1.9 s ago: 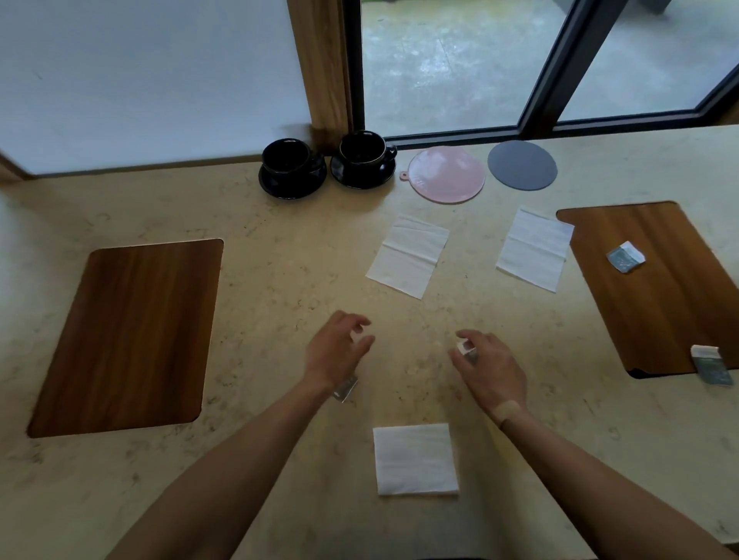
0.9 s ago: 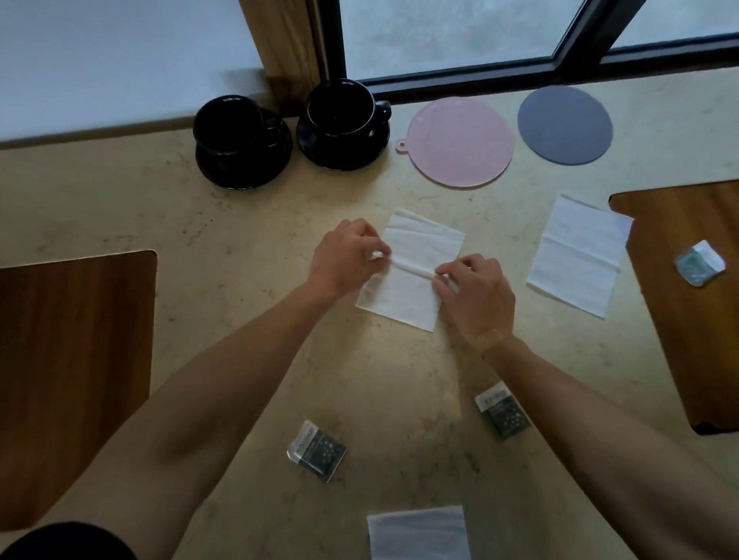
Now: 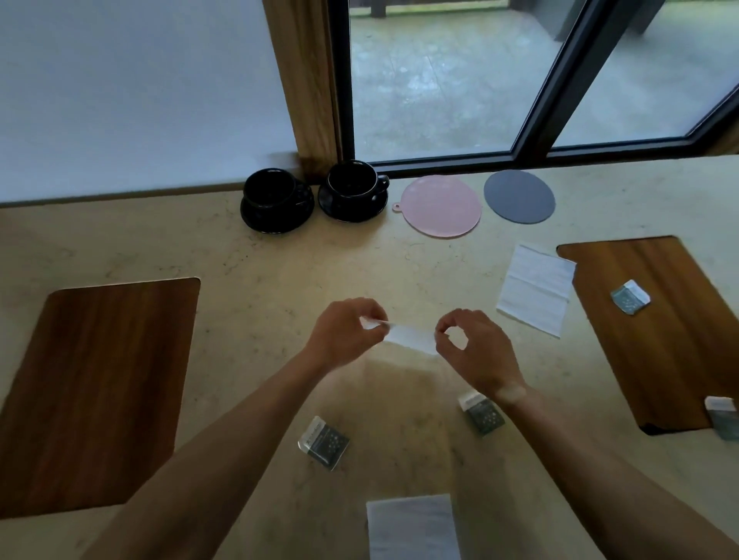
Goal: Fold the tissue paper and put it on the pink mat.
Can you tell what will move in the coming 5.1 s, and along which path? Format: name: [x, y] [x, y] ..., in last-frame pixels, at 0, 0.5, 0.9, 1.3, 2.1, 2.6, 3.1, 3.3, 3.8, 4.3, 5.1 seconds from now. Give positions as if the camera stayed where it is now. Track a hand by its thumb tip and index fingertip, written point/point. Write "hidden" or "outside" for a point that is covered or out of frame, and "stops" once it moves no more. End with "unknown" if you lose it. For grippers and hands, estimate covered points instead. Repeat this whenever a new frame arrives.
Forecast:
white tissue paper: [409, 337] [397, 459] [408, 520] [407, 542] [414, 544] [412, 543] [412, 542] [411, 541] [412, 543] [412, 543] hidden
left hand: [386, 326]/[383, 324] [373, 436]/[371, 434] [379, 518]/[377, 502] [376, 530]/[377, 532] [381, 535]/[373, 545] [377, 534]/[371, 544] [377, 534]/[368, 539] [378, 535]/[365, 540] [384, 521]/[369, 528] [462, 388]/[455, 379] [522, 281]/[523, 270]
right hand: [438, 337]/[439, 333] [416, 472]/[419, 443] [440, 517]/[439, 509] [441, 538]/[447, 538] [448, 537]/[455, 539] [446, 534]/[454, 540] [446, 534]/[455, 541] [446, 534]/[459, 541] [453, 522]/[469, 533] [560, 424]/[567, 420] [564, 298]/[570, 289]

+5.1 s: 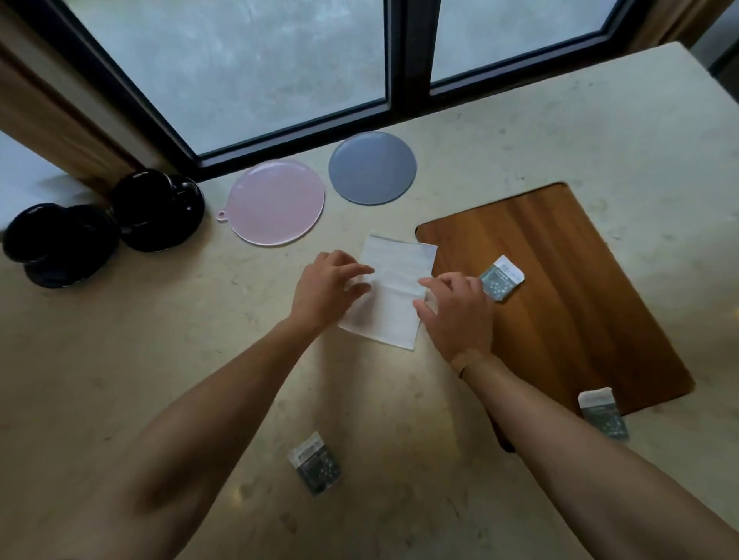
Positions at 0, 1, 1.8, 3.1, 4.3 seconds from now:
white tissue paper: [391, 290] [372, 347] outside outside outside
left hand: [367, 286]/[370, 272] [342, 337]/[343, 338] outside outside outside
right hand: [417, 299]/[427, 284] [403, 332]/[403, 332] outside/[248, 556] outside outside

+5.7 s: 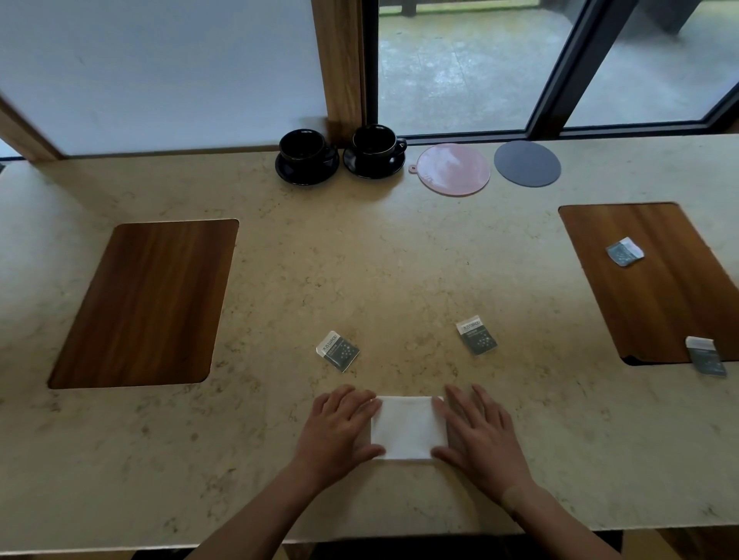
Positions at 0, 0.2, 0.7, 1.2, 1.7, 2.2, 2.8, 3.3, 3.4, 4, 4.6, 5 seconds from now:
white tissue paper: [408, 427] [409, 427] [409, 427] [408, 427] [410, 429] [411, 418] [448, 311] [473, 222] [471, 211] [466, 155] [455, 160] [455, 162]
left hand: [383, 455]/[374, 406] [382, 455]/[371, 406] [383, 456]/[373, 407] [381, 404]/[382, 380] [382, 406]/[381, 398] [381, 401]/[379, 397] [417, 294]/[421, 299] [444, 214]/[444, 221] [444, 199]/[443, 208] [442, 149]/[443, 150] [434, 154]/[431, 155] [435, 156]/[429, 157]
right hand: [435, 450]/[443, 408] [436, 447]/[447, 405] [435, 450]/[445, 406] [434, 409]/[425, 384] [436, 405]/[426, 394] [432, 401]/[435, 397] [470, 287]/[470, 289] [496, 221]/[498, 213] [498, 211]/[499, 200] [489, 156]/[485, 148] [474, 167]/[473, 154] [470, 168]/[472, 157]

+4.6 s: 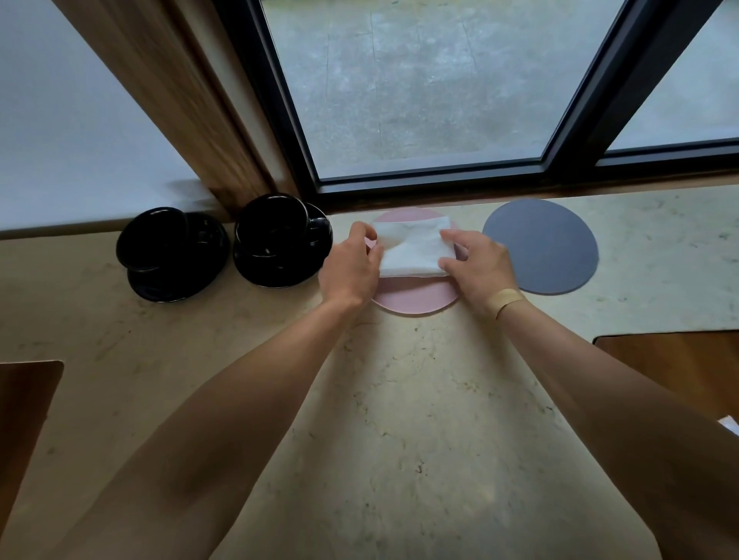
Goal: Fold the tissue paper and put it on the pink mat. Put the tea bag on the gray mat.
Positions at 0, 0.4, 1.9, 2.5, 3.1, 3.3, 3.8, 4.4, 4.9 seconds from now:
left hand: [376, 239]/[372, 236] [379, 241]/[369, 241] outside outside outside outside outside [705, 549]/[685, 519] [734, 456]/[715, 426]
right hand: [444, 257]/[445, 230] [439, 257]/[444, 232] outside outside outside outside outside outside outside

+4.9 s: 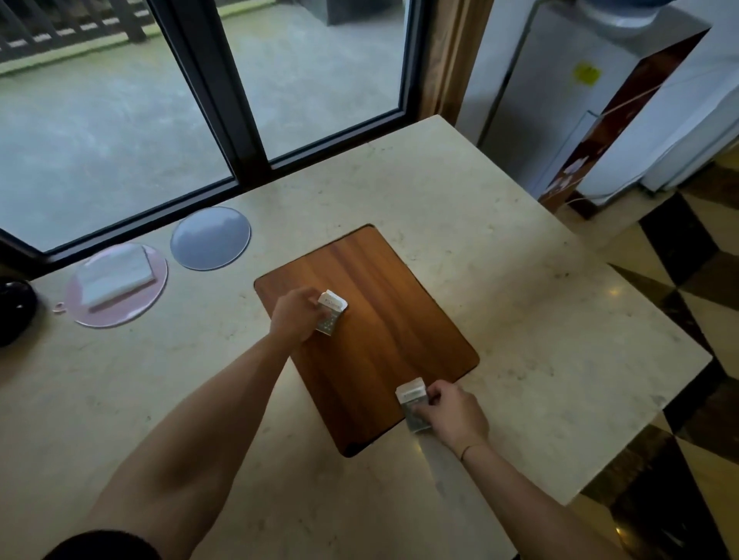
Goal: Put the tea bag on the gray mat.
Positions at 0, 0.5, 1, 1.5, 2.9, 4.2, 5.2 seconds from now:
gray-green tea bag: [329, 312] [333, 310] [323, 328] [224, 450] [182, 261] hidden hidden
gray-green tea bag: [415, 404] [413, 404] [413, 404] [303, 437] [230, 243] [227, 228] [227, 226]
left hand: [322, 310]/[318, 299] [328, 307]/[321, 295] [324, 323]/[313, 315] [224, 447]/[212, 445] [182, 257]/[177, 257] [239, 238]/[223, 210] [238, 237]/[229, 212]
right hand: [415, 403]/[423, 395] [416, 401]/[428, 385] [412, 400]/[420, 387] [295, 442]/[307, 419] [231, 241]/[235, 231] [248, 218]/[240, 213] [249, 216]/[241, 216]

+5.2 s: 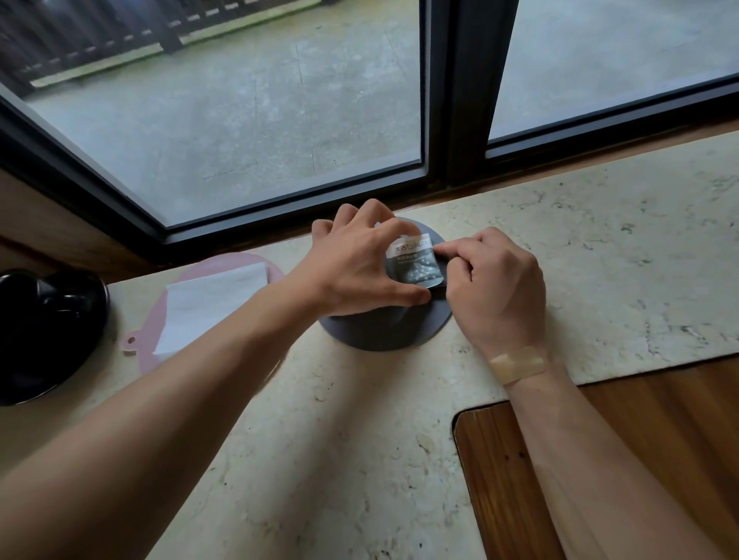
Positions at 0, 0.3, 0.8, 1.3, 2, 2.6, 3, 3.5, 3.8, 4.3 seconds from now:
left hand: [432, 290]/[421, 233] [435, 291]/[424, 226] [430, 291]/[417, 229] [430, 291]/[419, 233] [432, 293]/[423, 224] [343, 322]/[339, 238] [347, 306]/[346, 243] [337, 310]/[350, 251] [344, 310]/[342, 252] [345, 312]/[345, 251]
right hand: [462, 252]/[443, 246] [465, 260]/[449, 246] [476, 272]/[446, 254] [470, 275]/[445, 250] [467, 277]/[450, 243] [351, 322]/[376, 267] [330, 335]/[376, 272] [329, 334]/[370, 264] [328, 329]/[362, 258] [330, 333]/[364, 267]

